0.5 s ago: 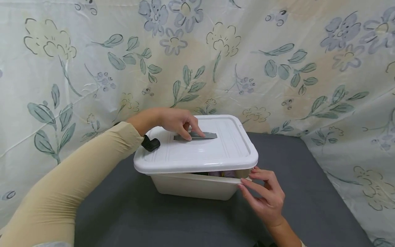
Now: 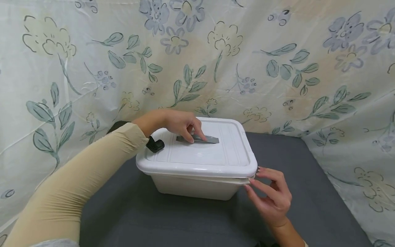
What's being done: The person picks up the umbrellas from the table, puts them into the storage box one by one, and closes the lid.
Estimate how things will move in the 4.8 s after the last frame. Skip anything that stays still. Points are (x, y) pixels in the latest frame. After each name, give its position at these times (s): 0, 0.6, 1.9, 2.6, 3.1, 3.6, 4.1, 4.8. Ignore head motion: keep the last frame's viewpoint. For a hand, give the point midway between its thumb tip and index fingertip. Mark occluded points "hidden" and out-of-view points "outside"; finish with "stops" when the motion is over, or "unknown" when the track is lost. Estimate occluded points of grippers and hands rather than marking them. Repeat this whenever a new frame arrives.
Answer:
left hand: (200, 141) (200, 144) (201, 146) (195, 134) (177, 124) (162, 128) (163, 128) (166, 129)
right hand: (251, 185) (243, 181) (241, 182) (242, 183) (242, 182) (243, 184) (243, 185) (247, 180)

